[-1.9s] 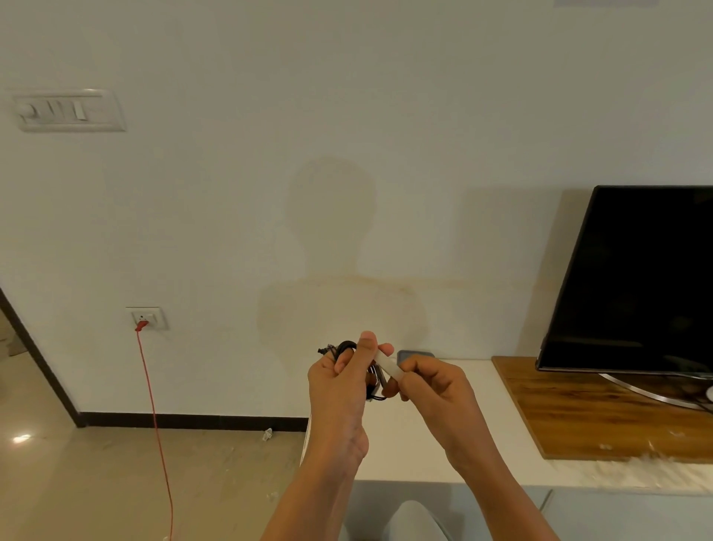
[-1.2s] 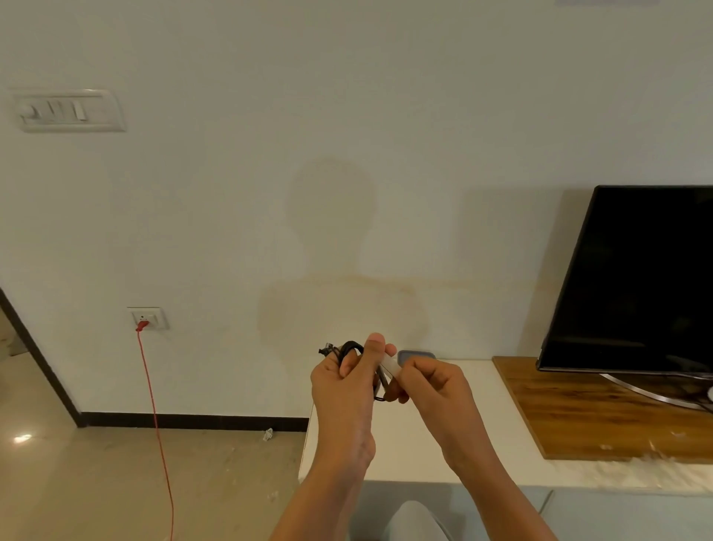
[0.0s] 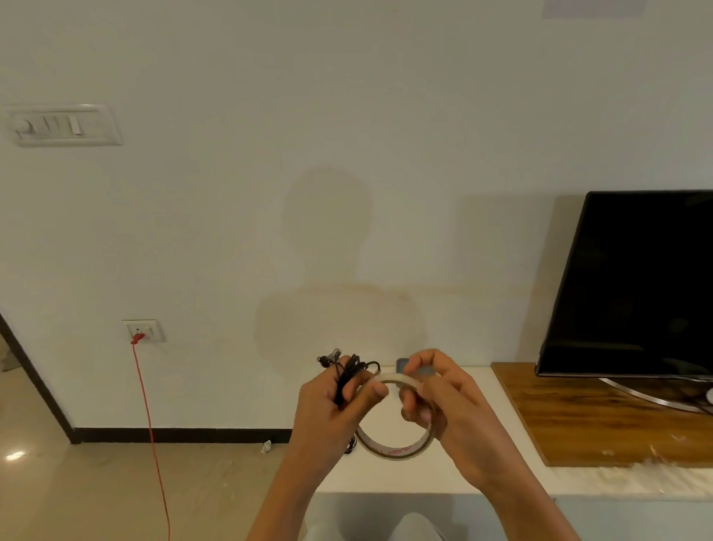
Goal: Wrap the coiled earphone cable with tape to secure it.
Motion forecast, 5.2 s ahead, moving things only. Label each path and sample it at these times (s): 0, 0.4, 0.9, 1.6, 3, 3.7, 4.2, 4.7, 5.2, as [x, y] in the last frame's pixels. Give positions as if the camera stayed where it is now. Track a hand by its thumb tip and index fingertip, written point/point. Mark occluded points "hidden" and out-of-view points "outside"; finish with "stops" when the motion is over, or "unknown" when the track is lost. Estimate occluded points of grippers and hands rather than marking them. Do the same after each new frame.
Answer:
coiled black earphones: [346, 375] [340, 379] [334, 381] [334, 381] [356, 381] [354, 388] [347, 391] [347, 391] [342, 375]
roll of clear tape: [394, 416] [394, 413] [392, 394] [388, 407] [407, 420] [411, 421] [409, 416] [406, 413] [405, 398]
left hand: [389, 376]/[357, 401] [372, 368]/[379, 382] [365, 360]/[368, 385] [367, 367]/[371, 376] [396, 376]/[395, 385] [391, 379]/[393, 390] [376, 369]/[377, 389] [373, 363]/[371, 396] [386, 357]/[372, 381]
right hand: [411, 380]/[400, 377] [399, 381]/[410, 376] [409, 375]/[417, 370] [399, 375]/[408, 372] [399, 378]/[415, 383] [401, 384]/[418, 383] [415, 371]/[426, 376] [423, 371]/[416, 370] [433, 372]/[424, 370]

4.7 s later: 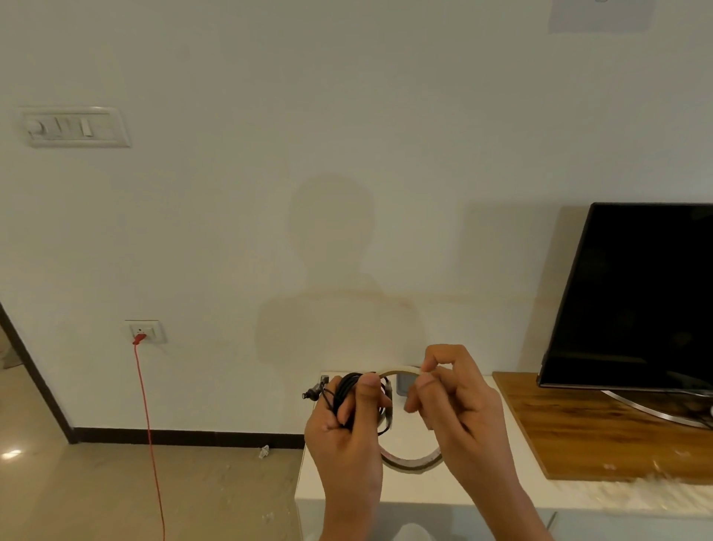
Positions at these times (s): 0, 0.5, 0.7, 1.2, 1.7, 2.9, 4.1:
coiled black earphones: [350, 396] [345, 380] [359, 372] [340, 376] [349, 378] [349, 385] [381, 406]
roll of clear tape: [409, 419] [407, 405] [404, 418] [402, 405] [406, 412] [410, 416] [400, 387]
left hand: [376, 369]/[373, 401] [390, 363]/[374, 387] [402, 368]/[376, 388] [373, 365]/[374, 379] [381, 372]/[381, 390] [382, 375]/[387, 380] [421, 398]/[411, 410]
right hand: [426, 377]/[420, 376] [436, 379]/[428, 376] [434, 383]/[409, 374] [420, 373]/[417, 377] [430, 382]/[420, 379] [434, 375]/[424, 378] [413, 377]/[397, 387]

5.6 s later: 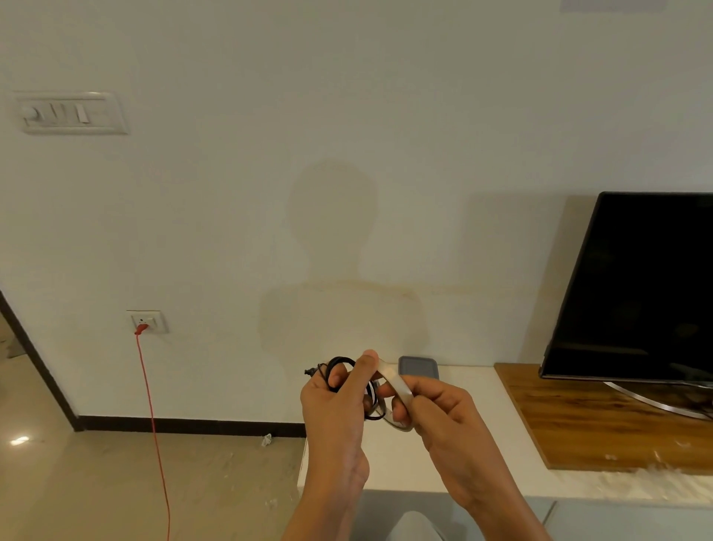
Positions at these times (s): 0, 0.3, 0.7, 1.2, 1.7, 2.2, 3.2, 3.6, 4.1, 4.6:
roll of clear tape: [390, 395] [389, 395] [389, 392] [392, 393] [391, 395] [387, 392] [387, 398] [387, 398] [405, 404] [366, 355]
left hand: [374, 354]/[351, 386] [372, 353]/[349, 386] [371, 351]/[347, 386] [372, 351]/[348, 386] [373, 352]/[346, 390] [369, 350]/[346, 387] [368, 353]/[347, 389] [364, 353]/[344, 389] [397, 360]/[404, 376] [381, 363]/[357, 403]
right hand: [405, 397]/[376, 397] [400, 397]/[375, 402] [397, 395]/[375, 398] [402, 397]/[377, 396] [401, 398]/[378, 401] [396, 398]/[373, 396] [409, 391]/[381, 388] [404, 395]/[377, 390] [413, 389]/[401, 382] [393, 381]/[397, 367]

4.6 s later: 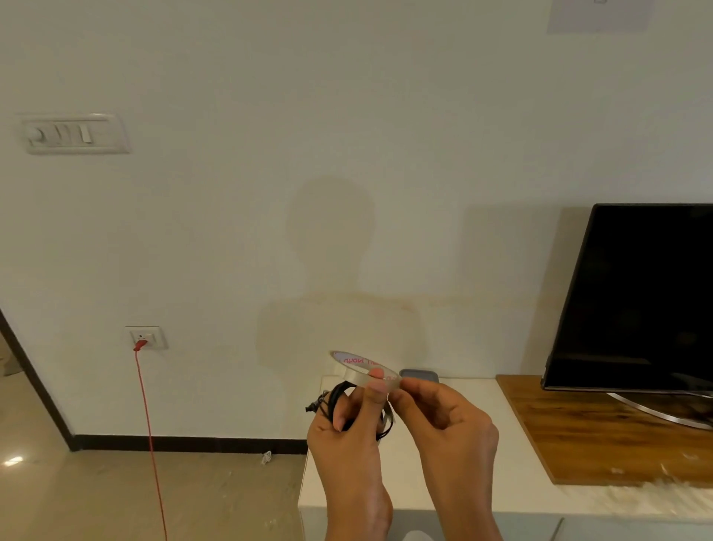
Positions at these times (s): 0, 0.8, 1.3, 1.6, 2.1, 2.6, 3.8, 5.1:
coiled black earphones: [348, 407] [349, 412] [351, 417] [343, 413] [347, 427] [363, 439] [377, 411] [384, 408]
roll of clear tape: [365, 370] [368, 370] [369, 372] [370, 377] [394, 417] [403, 459] [393, 440] hidden
left hand: [381, 379]/[358, 419] [380, 382]/[361, 439] [382, 388]/[363, 440] [367, 382]/[341, 436] [358, 386]/[359, 428] [369, 428]/[385, 429] [381, 419]/[391, 422] [389, 431]/[406, 420]
right hand: [393, 397]/[397, 382] [399, 395]/[399, 388] [396, 394]/[399, 401] [404, 398]/[401, 403] [426, 397]/[416, 406] [416, 430]/[412, 435] [385, 414]/[382, 418] [393, 405]/[392, 410]

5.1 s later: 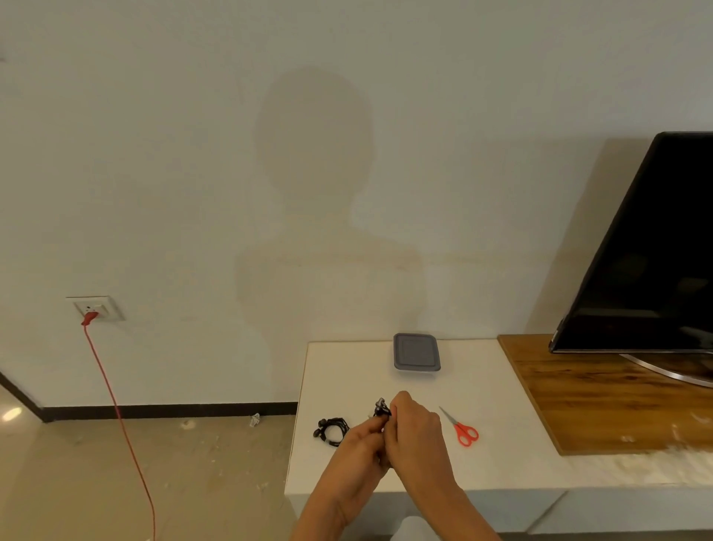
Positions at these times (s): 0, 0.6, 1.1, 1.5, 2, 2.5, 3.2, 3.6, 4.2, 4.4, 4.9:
coiled black earphones: [382, 413] [361, 428] [343, 427] [356, 427] [356, 418] [366, 443] [367, 443] [374, 423] [373, 405] [375, 405] [374, 416]
roll of clear tape: hidden [390, 431] [394, 428] [400, 429] [418, 435] [414, 438] [380, 429] [389, 426] [388, 427] [390, 426] [393, 434]
red-handled scissors: [460, 428] [460, 428] [460, 428] [460, 428] [460, 428] [460, 428] [456, 434] [465, 453] [450, 470] [424, 462] [393, 432]
left hand: [389, 442]/[412, 430] [361, 412]/[382, 407] [344, 422]/[360, 421] [354, 417]/[370, 419] [358, 421]/[373, 420] [366, 436]/[378, 437] [366, 431]/[379, 431] [372, 410]/[384, 411] stops
right hand: [393, 407]/[393, 415] [396, 402]/[400, 412] [408, 409]/[408, 402] [414, 411]/[411, 408] [428, 419]/[428, 418] [426, 409]/[426, 420] [457, 438]/[457, 439] [461, 455]/[469, 458] [446, 477]/[448, 481] [417, 474]/[416, 477] [391, 433]/[381, 444]

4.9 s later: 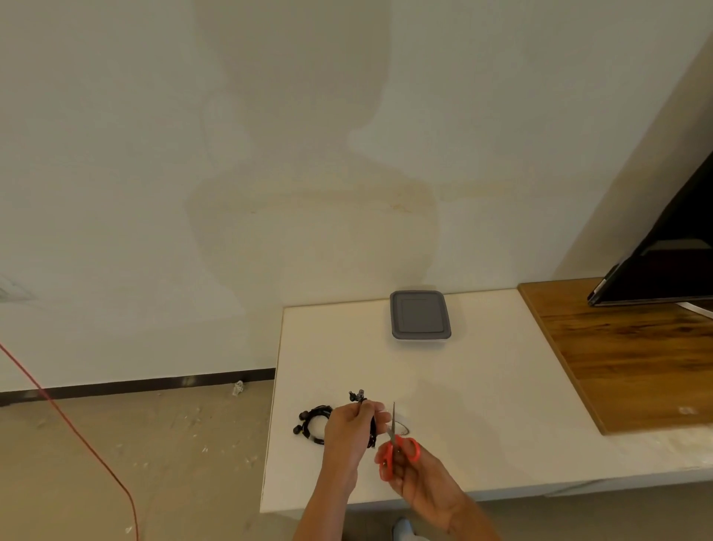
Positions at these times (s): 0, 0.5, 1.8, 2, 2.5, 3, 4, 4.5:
coiled black earphones: [369, 422] [357, 437] [358, 428] [356, 426] [363, 428] [396, 537] outside outside
roll of clear tape: [394, 427] [397, 408] [415, 406] [415, 406] [415, 406] [415, 406] hidden hidden
red-handled scissors: [396, 443] [393, 430] [463, 430] [457, 431] [467, 457] [467, 457] hidden hidden
left hand: [368, 406]/[386, 409] [355, 419]/[371, 421] [355, 414]/[370, 412] [353, 411]/[369, 408] [359, 406]/[383, 400] [401, 530]/[438, 502] outside outside
right hand: [393, 448]/[380, 454] [390, 427]/[376, 435] [462, 433]/[464, 438] [466, 436]/[462, 443] [374, 406]/[367, 408] [405, 534]/outside outside outside

